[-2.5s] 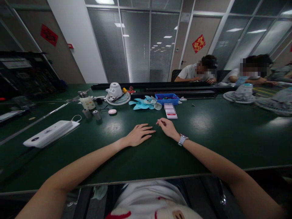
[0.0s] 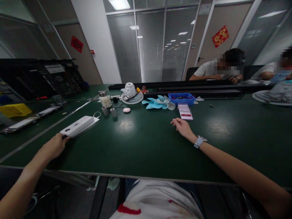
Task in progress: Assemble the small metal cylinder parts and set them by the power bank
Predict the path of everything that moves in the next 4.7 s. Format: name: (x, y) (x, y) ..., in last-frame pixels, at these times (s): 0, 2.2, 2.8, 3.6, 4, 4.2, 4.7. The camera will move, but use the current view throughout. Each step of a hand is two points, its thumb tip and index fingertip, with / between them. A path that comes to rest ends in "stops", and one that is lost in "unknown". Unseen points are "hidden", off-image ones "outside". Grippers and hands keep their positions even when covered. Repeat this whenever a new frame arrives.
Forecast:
small metal cylinder: (114, 113) (114, 113) (113, 112) (153, 131) stops
right hand: (173, 119)/(171, 124) (172, 121)/(170, 125) (172, 121)/(170, 126) (156, 129)/(153, 126) (154, 127)/(154, 128) (154, 126)/(154, 126) (163, 134)/(163, 134)

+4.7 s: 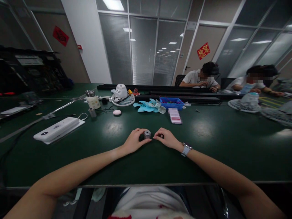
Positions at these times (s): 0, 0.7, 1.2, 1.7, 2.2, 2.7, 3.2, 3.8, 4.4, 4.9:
small metal cylinder: (147, 135) (104, 115) (107, 117) (107, 117) (107, 117) (107, 117) (107, 117) (120, 119) (146, 136) (147, 136)
left hand: (150, 140)/(149, 132) (110, 115)/(102, 113) (153, 152)/(160, 142) (154, 144)/(160, 140) (153, 142)/(157, 140) (105, 110)/(103, 109) (106, 112)/(104, 111) (123, 120)/(118, 110) (149, 142)/(147, 130) (150, 142)/(148, 129)
right hand: (154, 137)/(155, 137) (160, 130)/(157, 131) (161, 130)/(158, 131) (161, 130)/(157, 131) (161, 129)/(158, 130) (161, 129)/(157, 130) (161, 129)/(157, 130) (160, 131)/(157, 132) (148, 135)/(146, 133) (155, 136)/(153, 135)

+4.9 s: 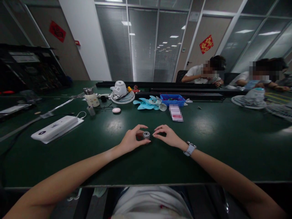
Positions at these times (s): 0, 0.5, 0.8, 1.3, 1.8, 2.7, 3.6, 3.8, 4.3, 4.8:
small metal cylinder: (146, 136) (129, 121) (101, 113) (102, 114) (102, 114) (102, 114) (148, 135) (148, 135) (148, 137) (135, 123)
left hand: (149, 142)/(147, 128) (132, 123)/(131, 117) (106, 113)/(101, 107) (153, 145)/(158, 136) (124, 116)/(127, 114) (103, 110)/(100, 108) (150, 143)/(149, 130) (151, 143)/(149, 131) (151, 143)/(148, 130) (137, 127)/(134, 119)
right hand: (155, 136)/(153, 134) (159, 132)/(154, 131) (160, 130)/(154, 132) (161, 127)/(156, 128) (161, 127)/(156, 128) (161, 127)/(156, 128) (152, 135)/(148, 131) (148, 135)/(146, 131) (148, 131)/(146, 131) (156, 143)/(153, 138)

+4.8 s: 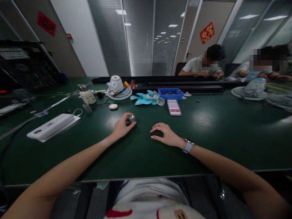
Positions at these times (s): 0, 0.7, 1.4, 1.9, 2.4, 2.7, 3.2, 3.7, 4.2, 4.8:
small metal cylinder: (131, 119) (97, 112) (97, 112) (97, 112) (96, 113) (117, 117) (143, 131) (144, 130) (118, 114) (96, 112)
left hand: (134, 123)/(131, 115) (152, 142)/(158, 133) (97, 104)/(98, 102) (96, 105)/(95, 105) (100, 107)/(90, 103) (121, 115)/(114, 107) (147, 137)/(144, 123) (147, 137)/(144, 124) (121, 115)/(118, 110) (150, 140)/(156, 134)
right hand: (153, 138)/(151, 133) (159, 122)/(157, 123) (159, 124)/(157, 123) (159, 123)/(156, 123) (159, 123)/(157, 122) (159, 123)/(157, 123) (144, 130)/(142, 128) (151, 125)/(150, 125) (153, 137)/(151, 134) (160, 123)/(157, 125)

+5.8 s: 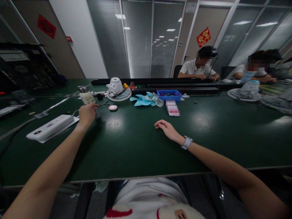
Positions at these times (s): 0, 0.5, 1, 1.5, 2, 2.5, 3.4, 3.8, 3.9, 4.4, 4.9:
small metal cylinder: (97, 113) (123, 118) (144, 133) (144, 132) (145, 132) (144, 131) (97, 114) stops
left hand: (96, 107)/(97, 106) (125, 117)/(121, 108) (148, 139)/(146, 124) (148, 139)/(146, 125) (148, 138)/(144, 124) (147, 137)/(144, 123) (128, 120)/(128, 111) (151, 142)/(160, 140) (146, 136)/(154, 136) (97, 105)/(97, 104) (95, 106)/(96, 104)
right hand: (159, 124)/(155, 125) (158, 124)/(155, 125) (145, 132)/(143, 131) (146, 132)/(144, 131) (144, 131)/(145, 130) (153, 132)/(153, 130) (161, 124)/(156, 126) stops

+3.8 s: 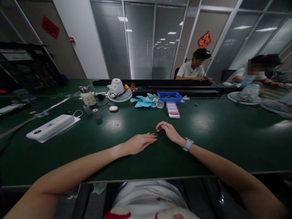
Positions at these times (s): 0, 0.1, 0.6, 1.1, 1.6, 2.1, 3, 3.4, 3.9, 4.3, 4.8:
small metal cylinder: (97, 114) (97, 114) (97, 114) (97, 114) (97, 114) (100, 113) (141, 132) (141, 131) (115, 115) (106, 114) (92, 113)
tiny dark screw: hidden hidden hidden hidden hidden hidden hidden (147, 129) (150, 134) (152, 138) hidden
left hand: (151, 143)/(160, 142) (146, 137)/(154, 138) (97, 105)/(98, 104) (96, 106)/(97, 105) (96, 107)/(97, 106) (105, 113)/(98, 106) (144, 137)/(143, 124) (144, 138)/(145, 126) (119, 116)/(118, 112) (112, 110)/(106, 101) (147, 140)/(153, 141)
right hand: (161, 125)/(157, 128) (161, 124)/(157, 127) (161, 124)/(157, 127) (161, 124)/(157, 126) (161, 124)/(157, 126) (161, 124)/(157, 126) (141, 131)/(140, 130) (148, 129)/(148, 128) (152, 140)/(151, 134) (159, 127)/(155, 130) (160, 127)/(156, 130)

